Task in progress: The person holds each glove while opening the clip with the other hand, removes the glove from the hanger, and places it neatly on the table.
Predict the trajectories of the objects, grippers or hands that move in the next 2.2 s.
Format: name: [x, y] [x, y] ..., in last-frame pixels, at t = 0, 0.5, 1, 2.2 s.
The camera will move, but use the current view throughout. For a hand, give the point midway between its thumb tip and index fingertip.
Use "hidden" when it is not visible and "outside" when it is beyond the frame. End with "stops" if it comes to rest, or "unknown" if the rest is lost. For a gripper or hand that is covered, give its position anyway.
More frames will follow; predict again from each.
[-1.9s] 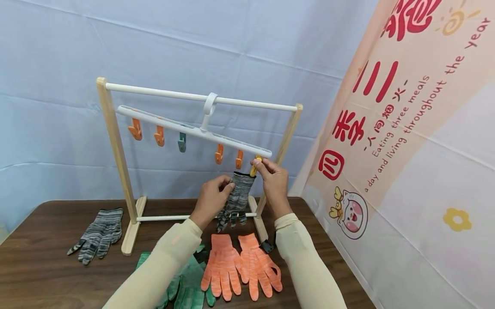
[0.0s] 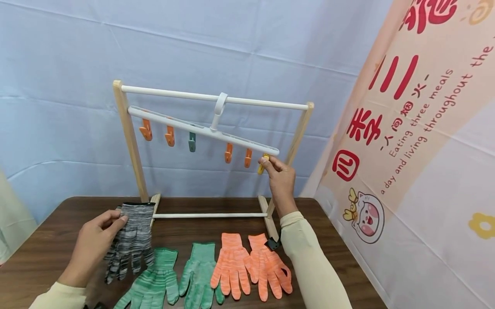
grey striped knit glove: [132, 239] [117, 248] [104, 265] hidden
left hand: [133, 213] [120, 223] [105, 235] unknown

